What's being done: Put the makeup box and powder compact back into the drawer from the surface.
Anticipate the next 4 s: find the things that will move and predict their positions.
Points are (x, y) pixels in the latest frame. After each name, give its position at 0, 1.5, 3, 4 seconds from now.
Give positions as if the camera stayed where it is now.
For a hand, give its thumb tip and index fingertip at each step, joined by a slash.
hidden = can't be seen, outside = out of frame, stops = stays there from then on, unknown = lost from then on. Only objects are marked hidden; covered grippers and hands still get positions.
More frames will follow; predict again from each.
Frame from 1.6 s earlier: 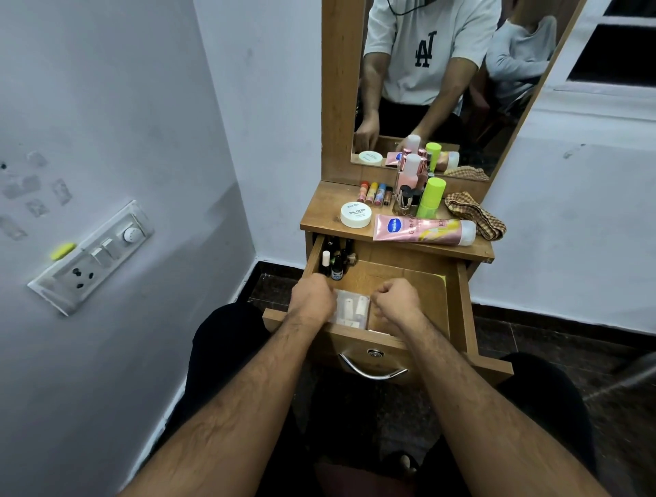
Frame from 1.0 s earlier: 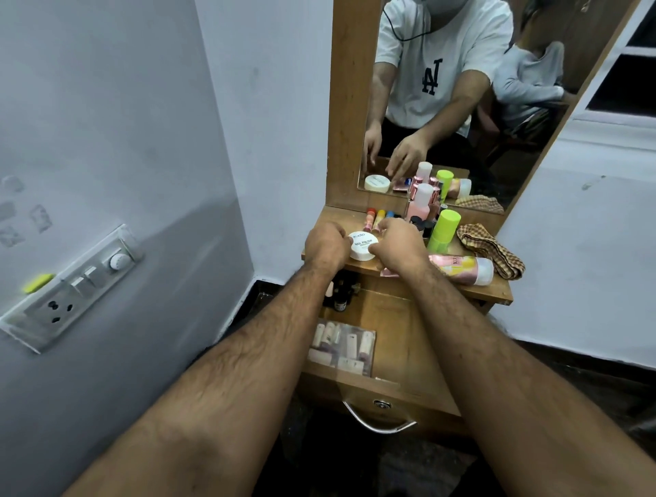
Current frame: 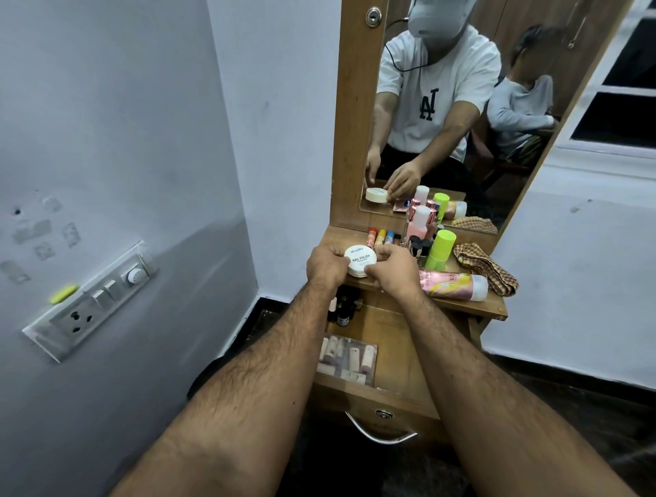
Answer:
round white jar: (360, 260) (349, 356) (350, 344) (348, 350)
left hand: (348, 261)/(349, 256) (339, 346)/(331, 340) (337, 346)/(328, 330) (352, 270)/(352, 270)
right hand: (363, 273)/(368, 258) (358, 364)/(365, 359) (381, 355)/(371, 357) (381, 280)/(381, 289)

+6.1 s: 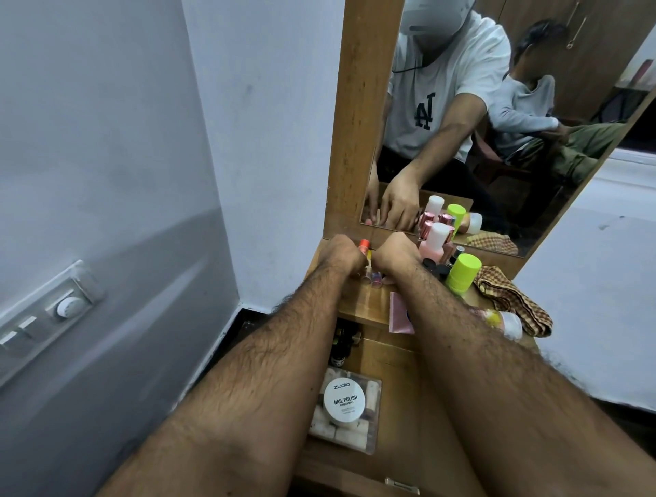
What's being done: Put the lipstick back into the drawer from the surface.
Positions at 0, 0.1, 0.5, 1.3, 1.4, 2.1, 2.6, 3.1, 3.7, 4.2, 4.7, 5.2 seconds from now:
bunch of colorful lip balm tubes: hidden hidden (366, 254) (369, 341) (370, 359) (388, 357) (386, 349) (383, 351) (371, 351) (373, 352) (381, 358) (380, 355)

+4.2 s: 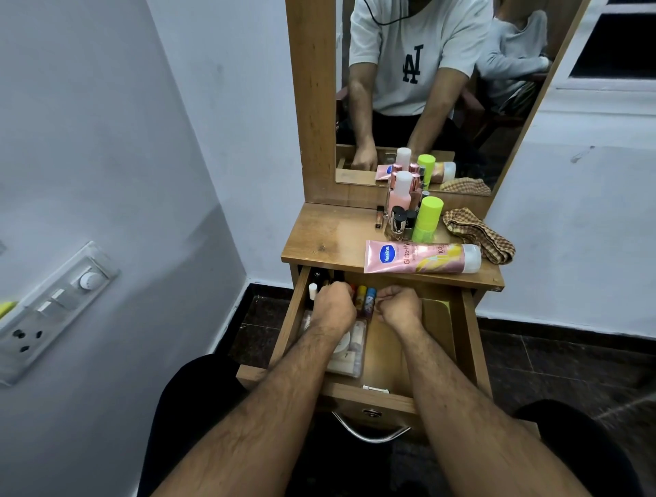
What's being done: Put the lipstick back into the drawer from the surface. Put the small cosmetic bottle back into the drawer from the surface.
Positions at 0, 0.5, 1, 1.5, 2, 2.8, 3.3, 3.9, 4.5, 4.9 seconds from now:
small brown lipstick with black cap: (379, 217) (379, 217) (379, 217) (379, 217) (381, 215) (381, 246) (390, 320) (376, 306) stops
left hand: (344, 301)/(352, 295) (345, 302)/(353, 296) (348, 285)/(349, 280) (365, 220)/(360, 215) (380, 219)/(375, 220) (377, 261)/(377, 255) (350, 304)/(360, 298) (350, 313)/(358, 308) (353, 324)/(358, 313) (357, 324)/(361, 315)
right hand: (377, 303)/(373, 300) (385, 312)/(381, 309) (389, 305)/(384, 305) (403, 226)/(396, 230) (420, 222)/(413, 224) (379, 244)/(385, 247) (385, 317)/(393, 318) (382, 305)/(381, 306) (381, 303)/(377, 297) (384, 301)/(379, 296)

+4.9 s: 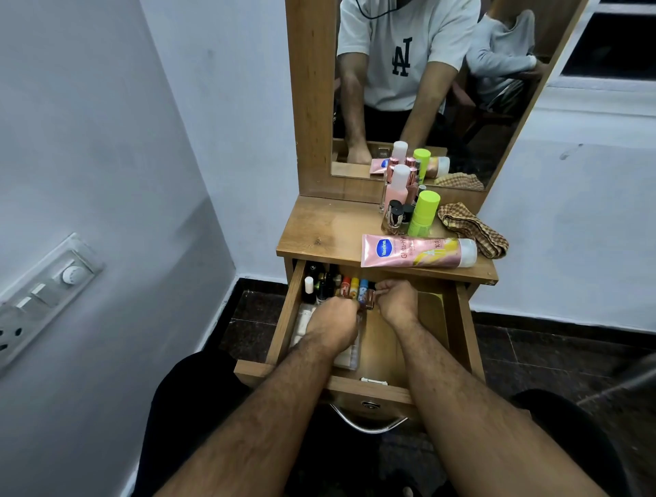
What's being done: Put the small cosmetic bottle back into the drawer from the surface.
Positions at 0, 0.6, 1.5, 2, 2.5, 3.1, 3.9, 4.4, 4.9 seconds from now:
small glass bottle with glossy dark cap: (393, 217) (393, 217) (393, 217) (396, 212) (391, 213) (366, 209) (359, 208) (366, 272) (382, 313)
small clear bottle with black cap: (407, 216) (407, 216) (407, 216) (407, 216) (407, 216) (406, 213) (406, 207) (412, 290) (407, 316)
left hand: (352, 318)/(356, 309) (363, 286)/(367, 275) (373, 196)/(371, 185) (409, 221)/(391, 209) (396, 217)/(387, 204) (372, 211)/(364, 196) (361, 207)/(351, 192) (368, 274)/(364, 261) (385, 319)/(382, 305)
right hand: (379, 295)/(373, 290) (386, 293)/(387, 301) (452, 177)/(444, 179) (440, 182)/(447, 185) (437, 186)/(443, 184) (405, 216)/(405, 209) (399, 206)/(411, 199) (405, 298)/(417, 287) (402, 319)/(403, 313)

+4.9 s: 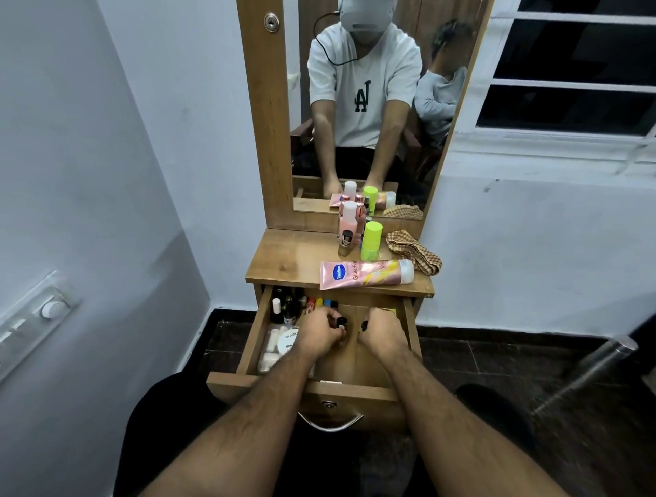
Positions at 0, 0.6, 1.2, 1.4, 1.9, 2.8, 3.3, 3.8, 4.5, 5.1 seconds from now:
small glass bottle with glossy dark cap: (341, 329) (347, 306) (339, 306) (340, 305) stops
small clear bottle with black cap: (364, 330) (360, 308) (352, 305) stops
small blue bottle with dark cap: hidden hidden hidden hidden hidden hidden hidden (363, 237) (362, 237) (373, 217)
left hand: (343, 334)/(341, 321) (348, 308)/(340, 302) (339, 309)/(332, 311) (332, 309)/(329, 309) (331, 308)/(327, 308) (338, 307)/(338, 309) (343, 244)/(334, 238) (353, 248)/(338, 240) (347, 242)/(337, 237) (342, 237)/(333, 231)
right hand: (359, 333)/(359, 328) (360, 315)/(361, 309) (350, 312)/(356, 311) (350, 313)/(357, 311) (351, 311)/(354, 311) (354, 305)/(358, 312) (379, 223)/(378, 225) (387, 228)/(383, 228) (354, 221)/(372, 221) (374, 204)/(383, 200)

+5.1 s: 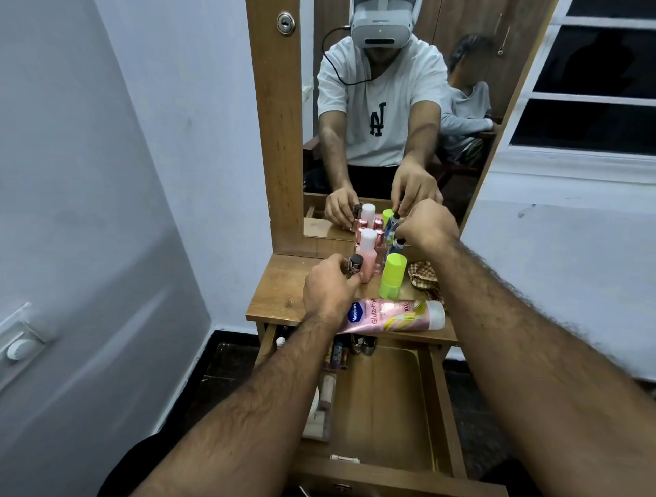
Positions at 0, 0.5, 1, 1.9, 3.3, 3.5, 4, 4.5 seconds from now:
small amber bottle with dark cap: (354, 266) (351, 276) (349, 355) (349, 353) (355, 348) (356, 348) (355, 349) hidden
small blue bottle with dark cap: (396, 247) (408, 263) (378, 383) (376, 369) (367, 351) stops
left hand: (359, 270)/(349, 263) (361, 284)/(345, 274) (356, 369)/(345, 359) (354, 366)/(345, 362) (358, 357)/(349, 354) (358, 357)/(348, 356) (355, 362)/(349, 357) (359, 359)/(358, 360)
right hand: (397, 233)/(407, 227) (424, 239)/(424, 240) (385, 367)/(383, 365) (371, 380)/(375, 372) (368, 364)/(366, 357) (370, 363)/(369, 357) (375, 367)/(372, 368) (394, 338)/(399, 351)

